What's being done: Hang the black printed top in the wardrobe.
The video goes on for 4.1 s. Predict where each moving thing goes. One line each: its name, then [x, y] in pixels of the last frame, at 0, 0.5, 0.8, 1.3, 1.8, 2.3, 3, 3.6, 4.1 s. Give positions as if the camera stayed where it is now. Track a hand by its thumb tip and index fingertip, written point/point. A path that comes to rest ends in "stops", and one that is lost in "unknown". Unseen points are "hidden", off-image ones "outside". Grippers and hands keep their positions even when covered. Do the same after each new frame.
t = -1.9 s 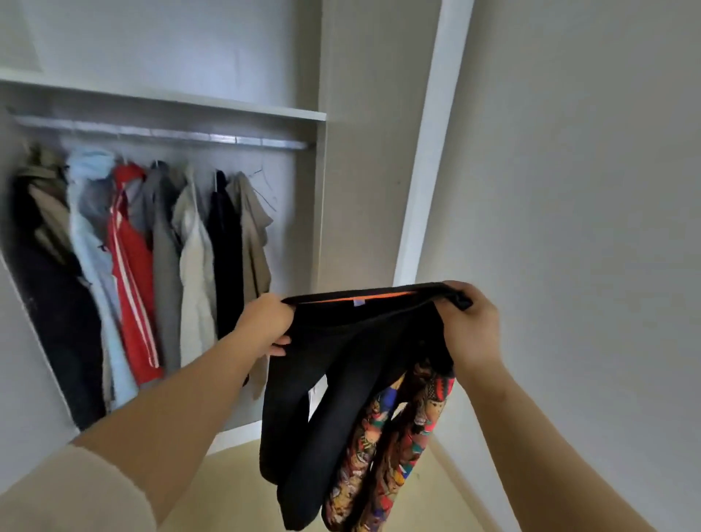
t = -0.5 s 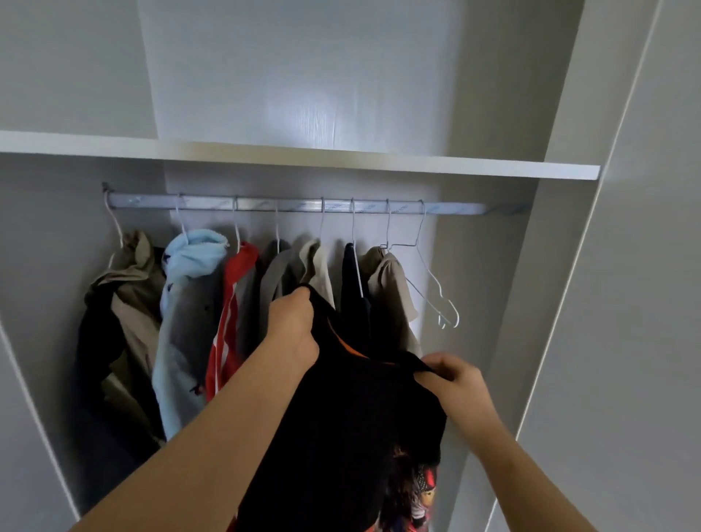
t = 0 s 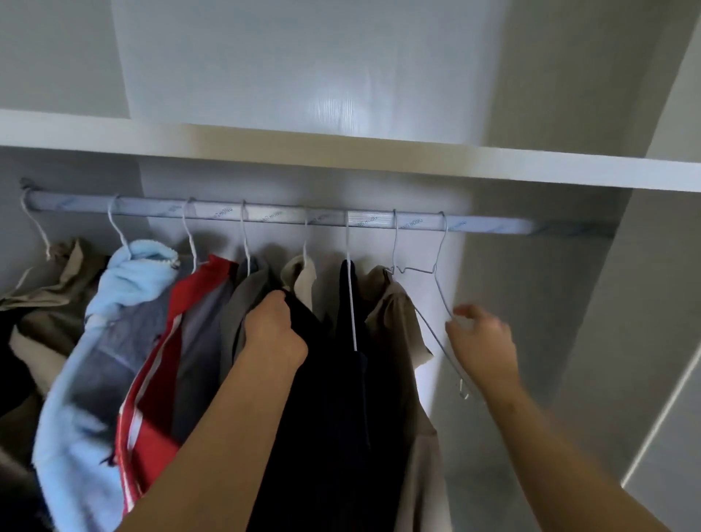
black top with colorful bear print: [307, 439] [327, 406] [311, 438] outside hidden hidden hidden hidden hidden
white wire hanger: [436, 307] [430, 291] [439, 305] [485, 518] outside hidden hidden hidden hidden
left hand: [289, 291]/[301, 280] [291, 299]/[300, 293] [285, 311]/[291, 313] [200, 478]/[210, 491] outside unknown
right hand: [453, 321]/[451, 309] [435, 293]/[429, 293] [440, 315]/[433, 316] [461, 528]/outside outside unknown

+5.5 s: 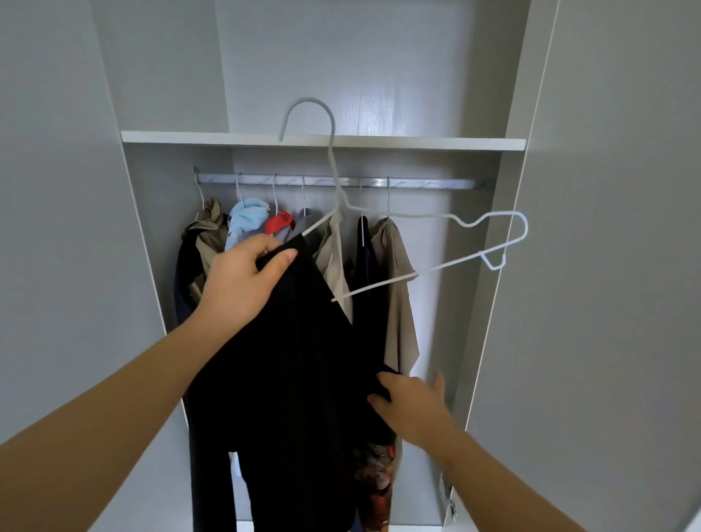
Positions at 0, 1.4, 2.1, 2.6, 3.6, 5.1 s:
black top with colorful bear print: [290, 400] [293, 410] [306, 410] [333, 418] [376, 432] [381, 442]
white wire hanger: [356, 241] [263, 272] [265, 280] [326, 298] [405, 312] [427, 323]
left hand: [291, 249]/[291, 255] [209, 281]/[210, 279] [242, 274]/[237, 280] [296, 296]/[293, 287] [393, 307]/[392, 296] [366, 305]/[371, 308]
right hand: [372, 385]/[373, 384] [413, 288]/[418, 289] [416, 295]/[443, 296] [417, 272]/[422, 266] [394, 268]/[403, 293] [410, 301]/[436, 324]

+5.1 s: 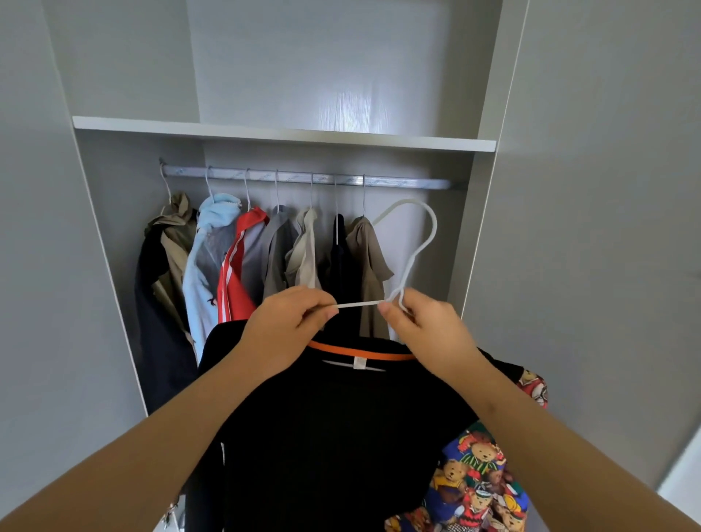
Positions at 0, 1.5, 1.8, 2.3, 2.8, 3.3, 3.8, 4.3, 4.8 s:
black top with colorful bear print: [350, 444] [455, 377] [436, 314] [416, 280] [414, 302] [399, 329] stops
white wire hanger: [394, 324] [445, 285] [424, 231] [402, 207] [402, 218] [395, 221] [395, 221] [395, 221] hidden
left hand: [332, 306]/[337, 308] [379, 254]/[392, 255] [379, 212]/[385, 211] [378, 181]/[376, 180] [378, 209]/[381, 199] [394, 238]/[394, 232] [407, 346]/[411, 341] [376, 511]/[385, 512] unknown
right hand: [377, 302]/[402, 325] [452, 276]/[445, 270] [427, 226]/[421, 220] [403, 206]/[398, 205] [402, 224]/[398, 221] [413, 244]/[411, 240] [437, 350]/[434, 349] outside unknown

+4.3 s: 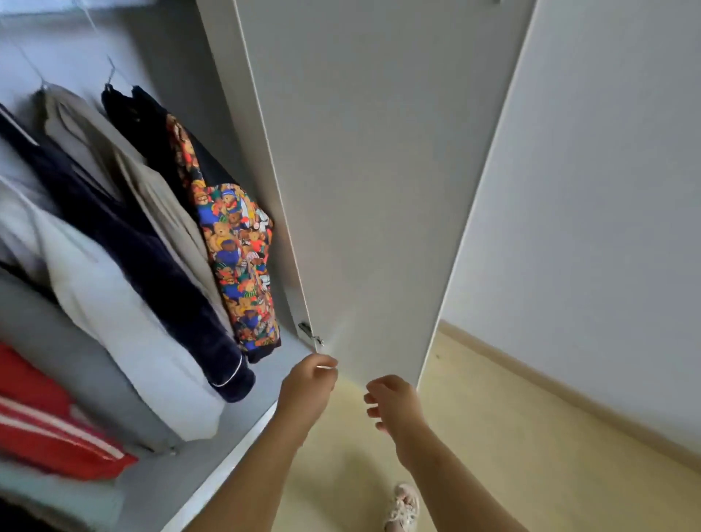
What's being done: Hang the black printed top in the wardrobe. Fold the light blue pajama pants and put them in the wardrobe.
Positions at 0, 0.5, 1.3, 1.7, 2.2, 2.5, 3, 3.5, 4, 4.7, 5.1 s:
left hand: [334, 370]/[342, 363] outside unknown
right hand: [371, 393]/[366, 394] outside unknown

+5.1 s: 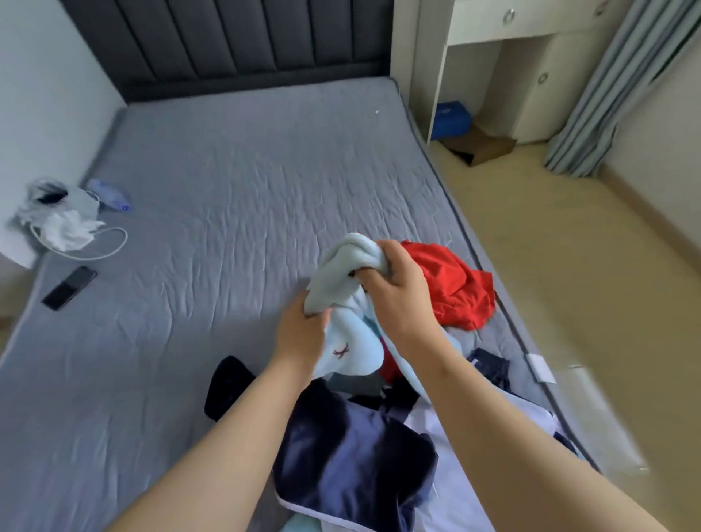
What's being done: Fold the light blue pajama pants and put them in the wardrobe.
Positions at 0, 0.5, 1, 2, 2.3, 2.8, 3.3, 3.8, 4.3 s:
light blue pajama pants: [350, 307] [230, 297] [151, 322] [186, 269] [166, 281] [153, 345] [166, 367] [171, 368] [90, 337]
left hand: [326, 295]/[337, 294] outside/[23, 210] outside outside outside outside outside outside outside
right hand: [363, 273]/[356, 261] [70, 427]/[151, 244] [26, 242]/outside outside/[57, 140] [72, 229]/[117, 192] outside/[56, 275] outside/[12, 355] outside outside

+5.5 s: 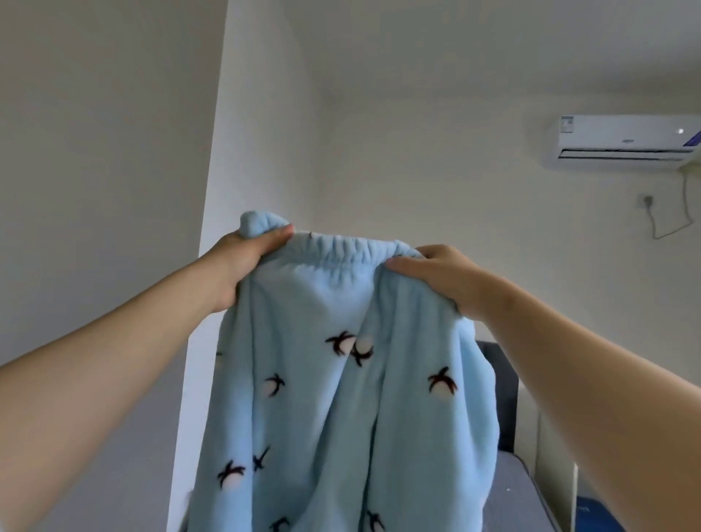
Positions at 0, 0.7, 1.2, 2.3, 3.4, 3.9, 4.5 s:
light blue pajama pants: [350, 389] outside outside outside outside outside outside
left hand: [298, 227]/[293, 243] [268, 504]/[232, 505] outside [317, 488]/[317, 491] [224, 498]/[245, 481] [237, 528]/[204, 517] [169, 452]/[190, 430]
right hand: [381, 263]/[390, 276] [354, 496]/[377, 492] [332, 519]/[355, 510] [341, 492]/[334, 490] [316, 504]/[298, 514] [289, 494]/[291, 475] [250, 472]/[255, 443]

